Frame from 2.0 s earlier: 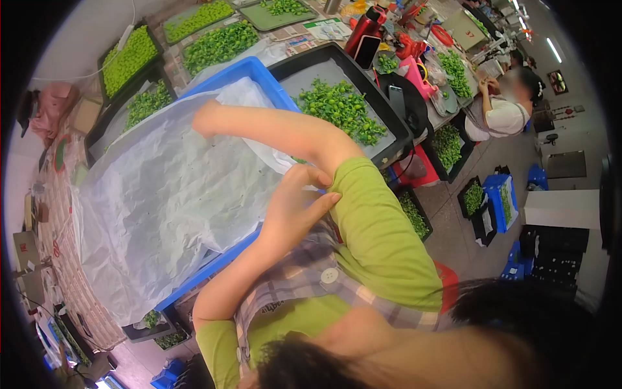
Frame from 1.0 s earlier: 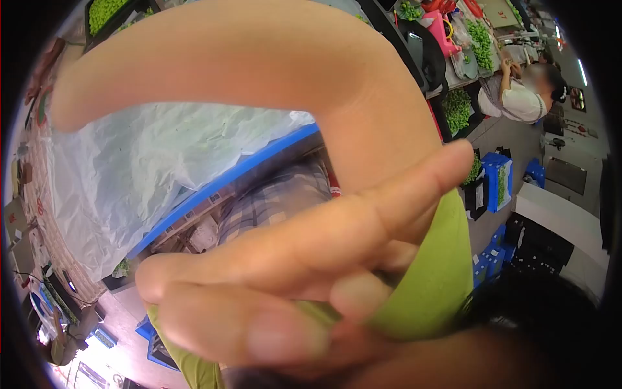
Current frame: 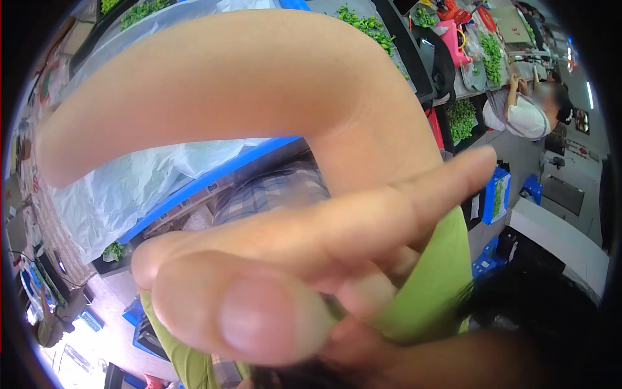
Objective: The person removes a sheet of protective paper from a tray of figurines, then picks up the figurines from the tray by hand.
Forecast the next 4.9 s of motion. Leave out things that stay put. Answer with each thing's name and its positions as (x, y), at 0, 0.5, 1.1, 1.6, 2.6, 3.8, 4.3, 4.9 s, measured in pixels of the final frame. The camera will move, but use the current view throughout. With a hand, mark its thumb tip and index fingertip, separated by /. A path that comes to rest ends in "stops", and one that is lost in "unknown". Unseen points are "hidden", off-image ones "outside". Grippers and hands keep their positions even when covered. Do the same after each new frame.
white protective paper sheet: (155, 173) (155, 173) (155, 173) (139, 118) (119, 121) (150, 99) (112, 145) (112, 149)
left hand: (317, 232)/(371, 119) (306, 240)/(380, 127) (283, 205)/(303, 114) (261, 134)/(251, 109) (268, 102)/(221, 57) (221, 44)/(195, 29) (176, 170)/(158, 157) (164, 165)/(153, 153)
right hand: (155, 128)/(146, 125) (149, 130)/(140, 125) (120, 89)/(114, 78) (269, 42)/(287, 16) (229, 26)/(249, 17) outside (73, 103)/(85, 100) (106, 150)/(91, 135)

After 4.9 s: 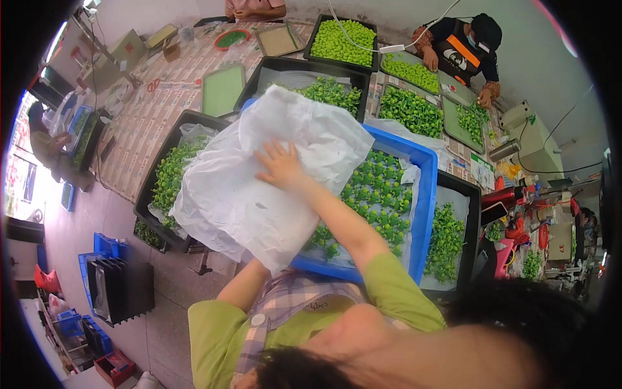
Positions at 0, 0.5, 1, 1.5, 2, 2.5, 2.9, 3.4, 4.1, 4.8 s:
white protective paper sheet: (267, 180) (271, 192) (264, 184) (294, 189) (302, 201) (302, 208) (300, 212) (311, 215) (309, 206) (419, 133)
left hand: (296, 232)/(292, 216) (176, 221)/(168, 216) (191, 188)/(193, 184) (277, 238)/(296, 222) (275, 250)/(291, 233) (247, 237)/(238, 212) (261, 254)/(225, 226) (258, 257)/(261, 248) (225, 237)/(219, 226) (378, 113)/(374, 110)
right hand: (258, 171)/(257, 148) (255, 205)/(249, 179) (268, 235)/(261, 201) (305, 169)/(305, 157) (288, 173)/(296, 151) (324, 164)/(325, 147) (332, 167)/(357, 136) (354, 174)/(369, 162) (359, 176)/(359, 157) (456, 150)/(464, 148)

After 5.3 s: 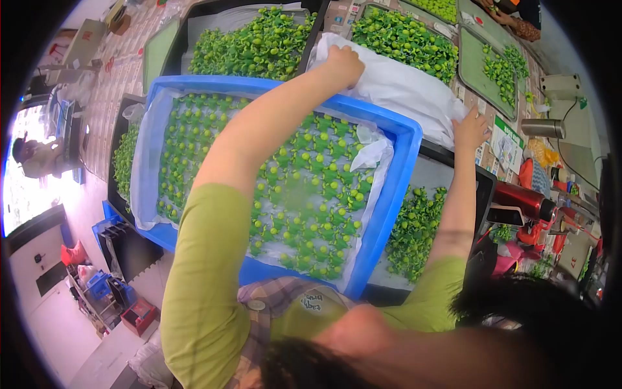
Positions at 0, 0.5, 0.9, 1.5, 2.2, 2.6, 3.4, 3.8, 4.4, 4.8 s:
white protective paper sheet: (397, 89) (391, 92) (394, 89) (390, 83) (381, 88) stops
green turtle figurine: hidden hidden hidden hidden hidden (233, 234) (236, 250) (248, 272) (304, 233) (303, 211)
left hand: (347, 80)/(370, 57) (328, 100)/(354, 68) (351, 94)/(355, 82) (344, 49)/(344, 45) (217, 210)/(217, 205) (234, 241)/(237, 228) (236, 263)/(250, 231) (246, 285)/(266, 253) (316, 230)/(328, 214) (297, 189)/(321, 193)
right hand: (458, 120)/(474, 106) (431, 136)/(443, 107) (432, 145)/(441, 111) (429, 130)/(446, 110) (400, 171)/(414, 146) (376, 171)/(392, 152) (379, 172)/(389, 158) (380, 172)/(390, 158) (349, 172)/(340, 153) (377, 152)/(374, 148)

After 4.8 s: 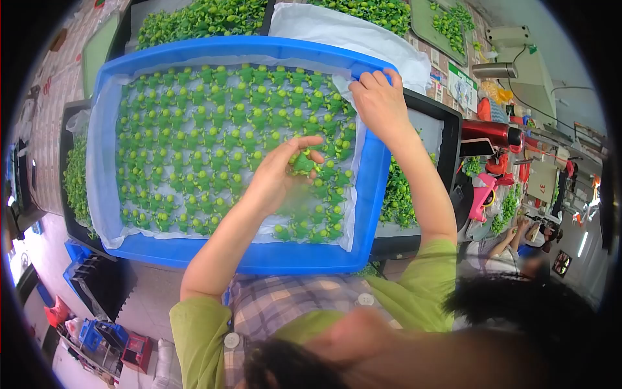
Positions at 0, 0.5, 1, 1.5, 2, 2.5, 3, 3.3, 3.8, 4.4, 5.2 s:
green turtle figurine: (302, 162) (295, 160) (294, 150) hidden hidden hidden hidden hidden hidden hidden hidden
green turtle figurine: hidden hidden hidden hidden hidden (357, 85) (311, 152) (310, 180) (313, 182) (315, 190) (310, 185)
green turtle figurine: hidden hidden hidden hidden hidden hidden hidden hidden (344, 142) (338, 146) (343, 167)
left hand: (294, 139)/(317, 140) (287, 143)/(310, 140) (280, 140)/(294, 138) (310, 162)/(315, 151) (284, 138)/(296, 132) (312, 122)/(323, 119) (314, 128)/(320, 129) (315, 153)/(321, 152) (316, 157)/(327, 163) (315, 155)/(335, 170) (315, 153)/(328, 158)
right hand: (362, 95)/(358, 91) (353, 108)/(352, 102) (343, 97)/(339, 86) (407, 160)/(414, 145) (358, 89)/(350, 82) (364, 93)/(360, 75) (360, 104)/(353, 99) (362, 103)/(354, 93) (358, 127)/(350, 121) (353, 151)/(344, 133) (355, 162)/(350, 153)

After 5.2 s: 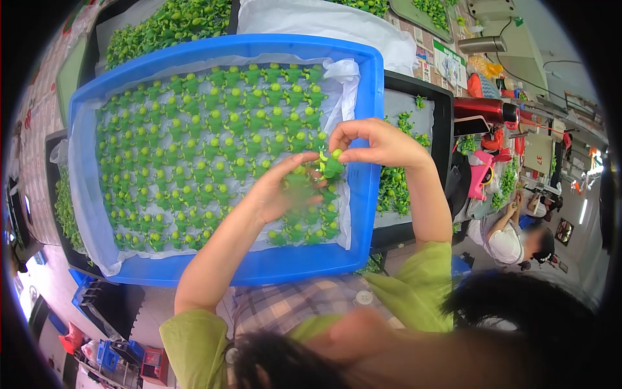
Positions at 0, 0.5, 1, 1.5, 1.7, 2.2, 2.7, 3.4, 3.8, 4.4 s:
green turtle figurine: (330, 167) (313, 181) (316, 189) hidden hidden hidden hidden hidden hidden hidden
green turtle figurine: (312, 119) (312, 121) (324, 149) (310, 172) (306, 173) (313, 172) (318, 174) (313, 168) (303, 168) (67, 212)
left hand: (299, 155)/(314, 156) (298, 160)/(323, 161) (310, 167)/(326, 176) (298, 156)/(320, 160) (297, 157)/(320, 164) (299, 168)/(314, 159) (303, 166)/(314, 159) (302, 160)/(317, 160) (282, 158)/(312, 155) (55, 227)/(56, 202)
right hand: (343, 161)/(336, 152) (325, 141)/(315, 131) (337, 154)/(333, 136) (324, 176)/(320, 156) (321, 183)/(320, 159) (307, 188)/(303, 161) (311, 190)/(307, 168) (322, 129)/(313, 111) (319, 188)/(320, 161) (247, 125)/(238, 118)

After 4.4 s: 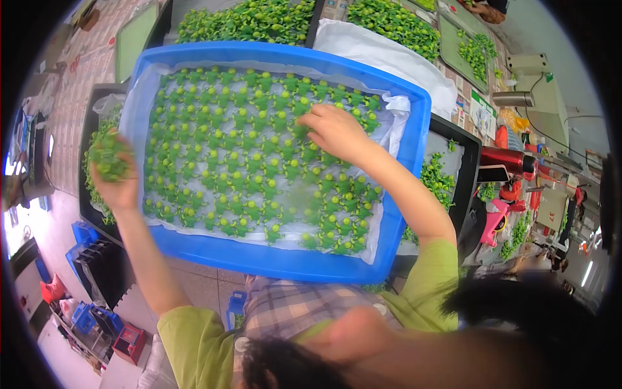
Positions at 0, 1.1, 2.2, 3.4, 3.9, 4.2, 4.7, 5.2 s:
green turtle figurine: (302, 129) (332, 172) (316, 186) (313, 199) stops
green turtle figurine: hidden hidden hidden hidden (331, 131) (340, 151) (314, 189) (317, 191)
left hand: (93, 165)/(101, 142) (323, 177)/(328, 149) (318, 162)/(327, 161) (326, 175)/(332, 175) (325, 177)/(333, 177) (321, 164)/(332, 166) (309, 154)/(336, 171) (319, 169)/(328, 179)
right hand: (312, 131)/(306, 123) (344, 178)/(332, 159) (365, 161)/(366, 138) (373, 143)/(366, 132) (328, 142)/(329, 118) (352, 148)/(333, 134) (322, 199)/(310, 172) (358, 167)/(349, 149)

